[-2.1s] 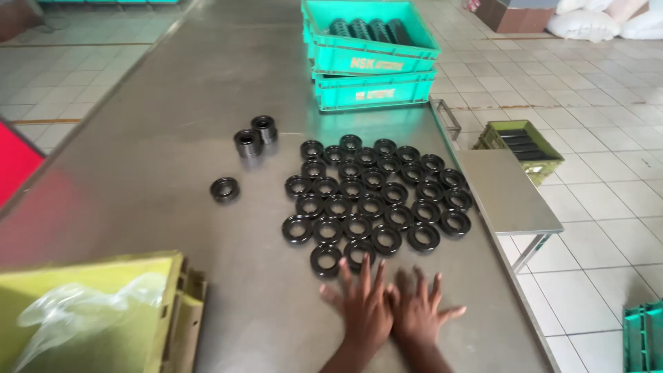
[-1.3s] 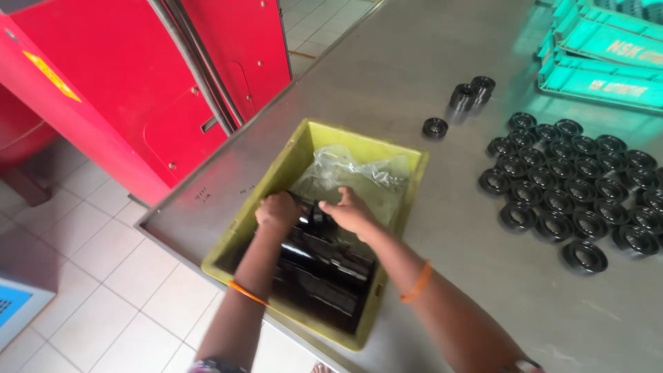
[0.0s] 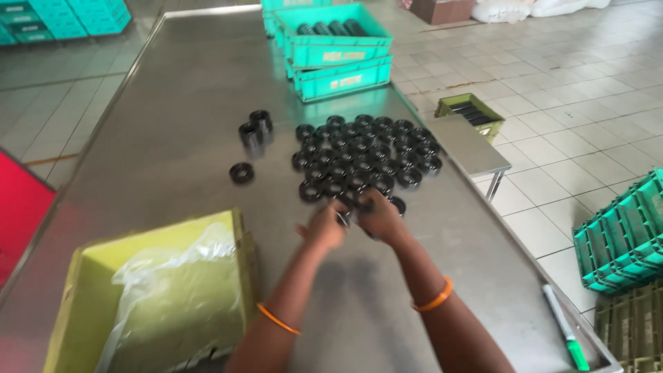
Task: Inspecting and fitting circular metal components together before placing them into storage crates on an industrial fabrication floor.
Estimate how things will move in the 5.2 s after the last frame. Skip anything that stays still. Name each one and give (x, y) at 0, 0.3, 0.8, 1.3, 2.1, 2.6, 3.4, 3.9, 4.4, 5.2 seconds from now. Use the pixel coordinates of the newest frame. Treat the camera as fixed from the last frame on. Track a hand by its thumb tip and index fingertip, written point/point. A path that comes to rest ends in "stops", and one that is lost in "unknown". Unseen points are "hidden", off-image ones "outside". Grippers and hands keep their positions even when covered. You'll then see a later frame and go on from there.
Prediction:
bunch of black metal rings: (352, 210) (394, 217) (374, 217) (383, 220) hidden hidden hidden hidden hidden hidden
bunch of black metal rings: outside outside outside outside outside outside (211, 284) (213, 281) (211, 284) (221, 291)
left hand: (346, 226)/(343, 208) (382, 242)/(386, 231) (333, 231)/(330, 220) (338, 251)/(339, 233) (189, 351)/(159, 309) outside/(172, 326) (201, 268)/(186, 264) (206, 269)/(205, 267) (210, 270)/(204, 267) (206, 268)/(211, 270)
right hand: (359, 218)/(364, 201) (427, 220)/(421, 211) (427, 198)/(427, 181) (445, 208)/(445, 190) outside/(198, 362) outside/(179, 340) (229, 299)/(230, 282) (205, 295)/(238, 245) (215, 299)/(238, 246) (214, 281)/(226, 271)

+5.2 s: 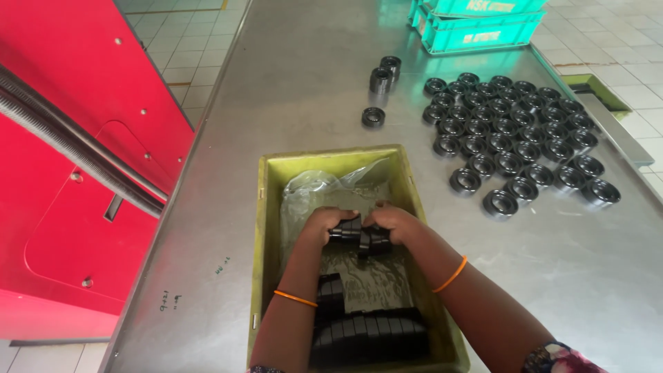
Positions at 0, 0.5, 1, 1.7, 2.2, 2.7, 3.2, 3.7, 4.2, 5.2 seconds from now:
bunch of black metal rings: (358, 235) (364, 235) (554, 205) (561, 219) (549, 219) (561, 226) (532, 227) (528, 196) (529, 195) hidden
bunch of black metal rings: (328, 293) (328, 293) (328, 293) (328, 293) (328, 293) (328, 293) (328, 293) hidden hidden (314, 291)
left hand: (356, 210)/(351, 213) (356, 214)/(347, 210) (535, 181)/(514, 160) (515, 225)/(502, 200) (498, 218)/(490, 207) (504, 250)/(495, 237) (446, 215)/(437, 207) (517, 227)/(472, 194) (529, 215)/(485, 178) (290, 269)/(268, 260)
right hand: (362, 224)/(361, 218) (363, 223)/(364, 190) (555, 195)/(537, 162) (583, 218)/(574, 196) (578, 208)/(575, 200) (594, 232)/(593, 224) (594, 243)/(598, 228) (546, 235)/(557, 196) (543, 230)/(551, 189) (307, 266)/(305, 274)

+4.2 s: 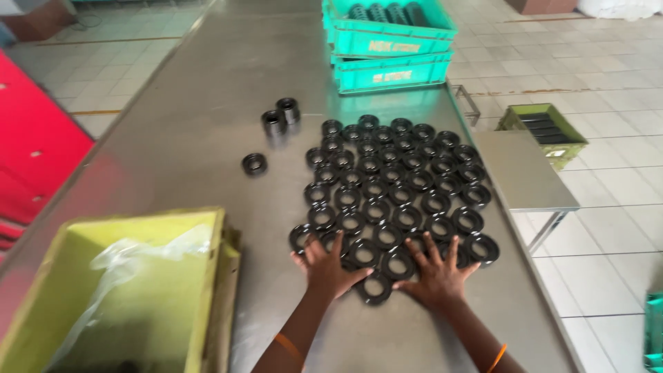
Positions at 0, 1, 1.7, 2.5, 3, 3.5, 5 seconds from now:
bunch of black metal rings: hidden (138, 362) (150, 338) (409, 290) (399, 300) (395, 302) hidden
left hand: (372, 274)/(337, 231) (109, 337)/(93, 325) (159, 323)/(157, 296) (402, 311)/(401, 283) (349, 317)/(342, 284) (321, 281)/(311, 265) (273, 329)/(254, 302)
right hand: (392, 289)/(410, 241) (153, 326)/(152, 335) (154, 319)/(182, 292) (413, 301)/(412, 272) (453, 297)/(453, 264) (460, 287)/(462, 263) (388, 282)/(401, 253)

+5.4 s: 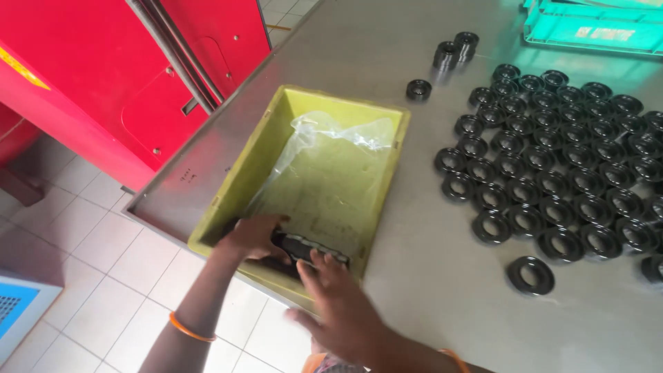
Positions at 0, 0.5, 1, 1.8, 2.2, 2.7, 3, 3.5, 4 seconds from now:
bunch of black metal rings: (309, 252) (299, 238) (325, 210) (327, 213) (327, 222) (325, 219) (323, 222) (318, 213) (539, 251)
left hand: (287, 261)/(285, 210) (320, 219)/(307, 219) (340, 195)/(324, 189) (336, 198)/(336, 202) (337, 205)/(336, 206) (335, 205)/(331, 206) (334, 204)/(335, 209) (328, 203)/(329, 193) (532, 250)/(519, 211)
right hand: (290, 314)/(307, 264) (295, 262)/(318, 229) (331, 221)/(363, 187) (346, 226)/(384, 204) (340, 233)/(372, 221) (335, 224)/(384, 210) (338, 212)/(368, 224) (326, 200)/(353, 189) (544, 253)/(576, 233)

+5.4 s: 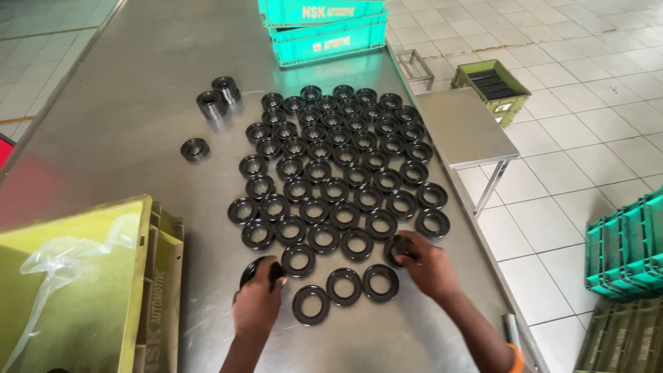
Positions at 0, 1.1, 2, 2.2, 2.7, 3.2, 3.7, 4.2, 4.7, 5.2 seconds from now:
bunch of black metal rings: (342, 280) (337, 287) (345, 262) (345, 262) hidden hidden hidden hidden hidden hidden
bunch of black metal rings: outside outside outside outside outside outside outside outside (60, 347) (346, 338)
left hand: (282, 284)/(275, 262) (259, 321)/(240, 301) (332, 317)/(291, 264) (333, 312)/(291, 263) (104, 362)/(59, 355) outside outside outside (65, 366)/(43, 342) (327, 367)/(335, 328)
right hand: (399, 260)/(400, 231) (395, 303)/(410, 263) (368, 297)/(381, 241) (364, 292)/(381, 238) (306, 314)/(311, 285) outside/(88, 349) outside/(64, 369) outside/(79, 370) (51, 355)/(93, 305) (362, 366)/(367, 315)

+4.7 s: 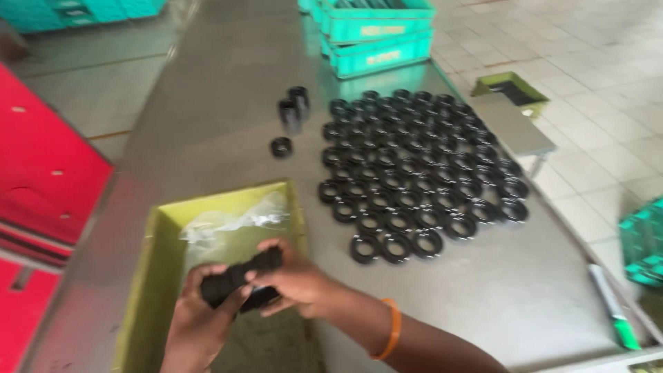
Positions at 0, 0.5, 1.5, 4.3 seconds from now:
yellow-green crate with plastic liner: (218, 280) (218, 280) (218, 280) outside
bunch of black metal rings: (242, 280) (440, 295) (428, 293) hidden
left hand: (248, 294)/(226, 277) (438, 313)/(440, 281) (385, 279)/(373, 264) unknown
right hand: (251, 277)/(260, 249) (471, 309)/(469, 267) (497, 263)/(491, 239) outside

